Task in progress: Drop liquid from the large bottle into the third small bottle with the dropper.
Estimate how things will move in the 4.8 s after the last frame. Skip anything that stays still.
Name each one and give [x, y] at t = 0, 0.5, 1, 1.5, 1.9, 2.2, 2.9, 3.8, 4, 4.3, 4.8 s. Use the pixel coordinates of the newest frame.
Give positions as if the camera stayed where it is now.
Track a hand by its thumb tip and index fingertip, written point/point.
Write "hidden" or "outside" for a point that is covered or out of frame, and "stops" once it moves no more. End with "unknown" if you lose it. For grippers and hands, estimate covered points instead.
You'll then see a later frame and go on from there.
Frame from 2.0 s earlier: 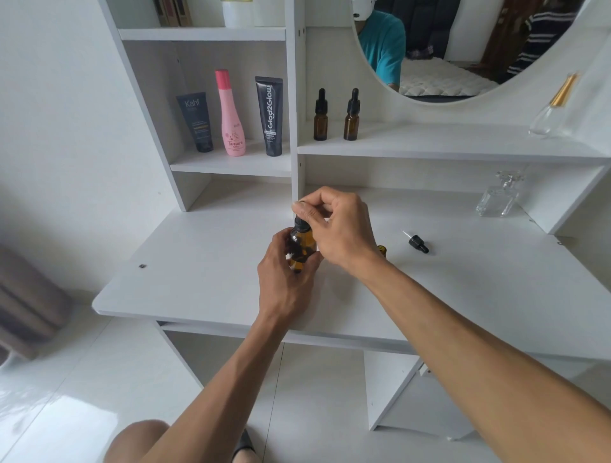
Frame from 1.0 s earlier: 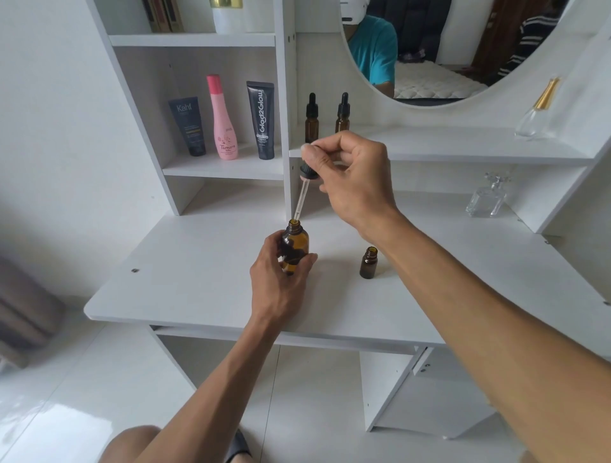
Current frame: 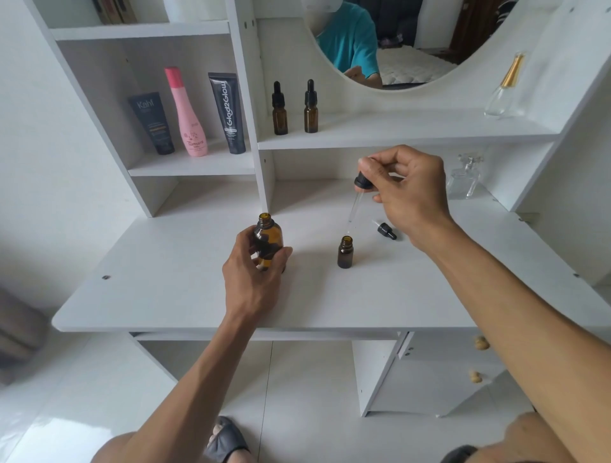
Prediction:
large black dropper cap with glass pipette: [363, 182] [360, 193] [357, 199] [356, 203] [356, 199] [358, 194] [348, 168] [261, 156] [261, 172] [262, 201] [265, 217]
right hand: [363, 157]/[367, 163] [357, 170]/[361, 176] [353, 177]/[358, 190] [351, 181]/[356, 194] [351, 176]/[356, 190] [353, 171]/[359, 183] [345, 140]/[352, 147] [257, 126]/[257, 136] [254, 145]/[256, 155] [256, 181]/[259, 190] [258, 197]/[261, 206]

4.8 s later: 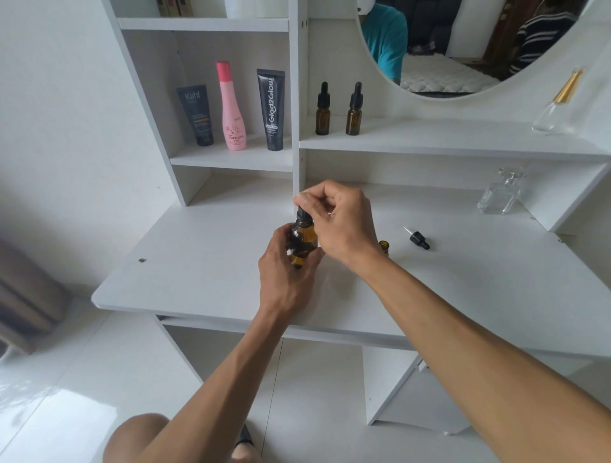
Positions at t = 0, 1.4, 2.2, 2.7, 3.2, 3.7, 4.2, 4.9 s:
large black dropper cap with glass pipette: [305, 216] [332, 154] [420, 174] [418, 191] [411, 193] [407, 195] stops
right hand: [300, 195]/[302, 204] [329, 124]/[335, 133] [415, 145]/[423, 153] [413, 163]/[421, 173] [404, 169]/[412, 178] [402, 171]/[406, 182] stops

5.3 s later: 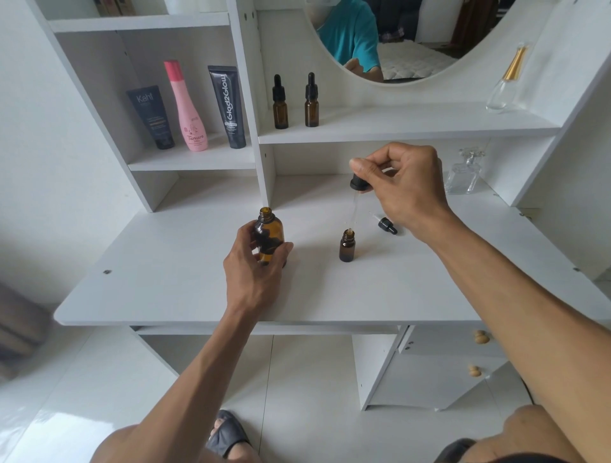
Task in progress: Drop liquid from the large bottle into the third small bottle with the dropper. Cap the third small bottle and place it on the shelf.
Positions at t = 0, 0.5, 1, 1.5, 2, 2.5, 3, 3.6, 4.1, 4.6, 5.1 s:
large black dropper cap with glass pipette: [360, 182] [334, 152] [265, 156] [264, 213] [264, 212] stops
small black dropper cap: [387, 224] [387, 224] [387, 224] [387, 224] [387, 224] [387, 224] [388, 225] [389, 225] [386, 215] [378, 211] [353, 217]
left hand: [286, 244]/[264, 224] [287, 243]/[264, 223] [287, 242]/[263, 222] [287, 242]/[265, 222] [287, 243]/[264, 223] [287, 242]/[264, 224] [307, 227]/[280, 206] [358, 251]/[334, 228] [355, 253]/[346, 242] stops
right hand: [352, 159]/[361, 170] [329, 125]/[336, 131] [257, 129]/[267, 138] [253, 195]/[264, 200] [251, 200]/[264, 200] [260, 204]/[275, 195] [366, 180]/[368, 182] [377, 225]/[388, 214] [379, 217]/[385, 209] [365, 221]/[358, 212] [347, 226]/[341, 210]

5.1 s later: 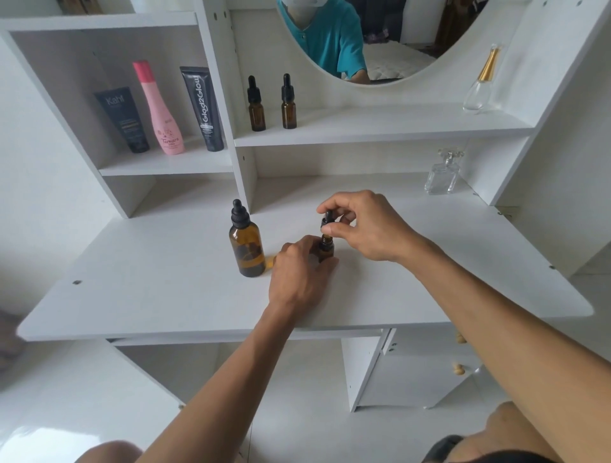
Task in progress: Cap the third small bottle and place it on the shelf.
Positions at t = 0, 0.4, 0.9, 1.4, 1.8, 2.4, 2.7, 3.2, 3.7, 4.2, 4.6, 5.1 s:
small amber glass bottle: [327, 248] [325, 250] [326, 250] [325, 250] [326, 251] [325, 251] [325, 252] [326, 250] [325, 251] [338, 246] [341, 174] [325, 108]
small black dropper cap: [329, 221] [328, 229] [328, 230] [329, 230] [327, 230] [327, 231] [326, 231] [327, 231] [326, 232] [344, 223] [351, 144] [330, 76]
left hand: [333, 257]/[327, 245] [332, 256]/[328, 247] [332, 257]/[327, 245] [332, 256]/[326, 247] [333, 256]/[327, 248] [331, 255]/[326, 248] [332, 255]/[326, 247] [332, 256]/[327, 247] [333, 254]/[326, 249] [329, 258]/[310, 235] [337, 236]/[320, 215] [337, 239]/[322, 221]
right hand: [325, 229]/[319, 213] [325, 238]/[317, 224] [327, 236]/[317, 222] [320, 235]/[321, 223] [319, 239]/[318, 223] [318, 242]/[318, 222] [320, 240]/[317, 221] [326, 239]/[317, 226] [322, 240]/[320, 226] [335, 232]/[337, 218] [342, 152]/[348, 135] [327, 83]/[328, 69]

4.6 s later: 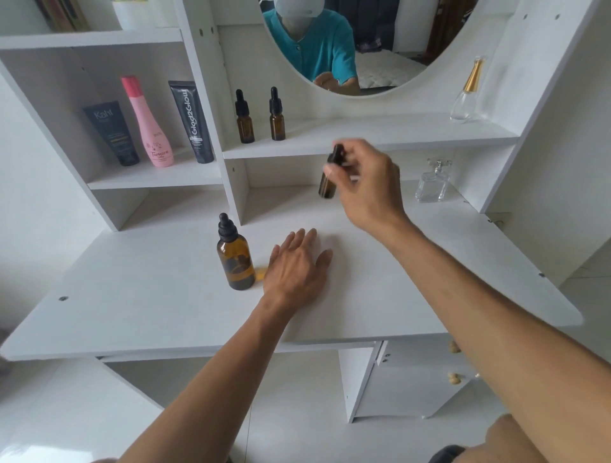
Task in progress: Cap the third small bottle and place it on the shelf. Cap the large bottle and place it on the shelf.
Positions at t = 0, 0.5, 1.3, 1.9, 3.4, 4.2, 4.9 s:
small amber glass bottle: [327, 186] [312, 120] [308, 126] stops
small black dropper cap: [336, 157] [316, 89] [310, 98] stops
left hand: [327, 247]/[310, 225] [327, 249]/[313, 232] [328, 249]/[314, 234] [328, 250]/[314, 236] [248, 262]/[232, 246] stops
right hand: [329, 164]/[334, 147] [314, 96]/[315, 82] [305, 108]/[310, 90] [307, 120]/[329, 90] [222, 228]/[215, 211] [218, 231]/[212, 208] [217, 231]/[215, 210]

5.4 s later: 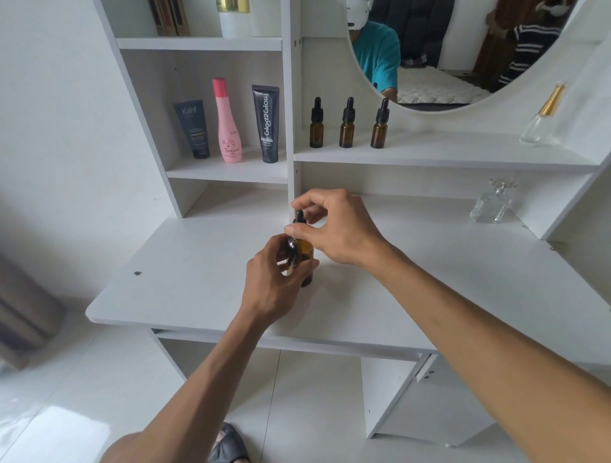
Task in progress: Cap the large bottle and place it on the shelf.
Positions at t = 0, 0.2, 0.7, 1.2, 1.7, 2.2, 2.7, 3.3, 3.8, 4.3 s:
large amber glass bottle: [302, 256] [301, 256] [301, 256] [301, 256] [302, 256] [301, 256] [301, 257] [301, 251] [324, 216] [323, 214]
large black dropper cap with glass pipette: [300, 221] [299, 221] [299, 222] [299, 224] [299, 223] [300, 224] [299, 222] [297, 222] [321, 190] [320, 189]
left hand: [312, 257]/[296, 241] [312, 258]/[297, 240] [312, 257]/[297, 238] [313, 258]/[297, 241] [313, 257]/[298, 240] [313, 258]/[298, 240] [314, 259]/[298, 244] [318, 253]/[300, 233] [344, 216]/[324, 203] [342, 213]/[323, 203]
right hand: [288, 226]/[293, 203] [289, 226]/[292, 207] [291, 229]/[293, 210] [292, 231]/[293, 209] [291, 231]/[295, 210] [292, 231]/[293, 214] [290, 224]/[298, 217] [359, 257]/[368, 236] stops

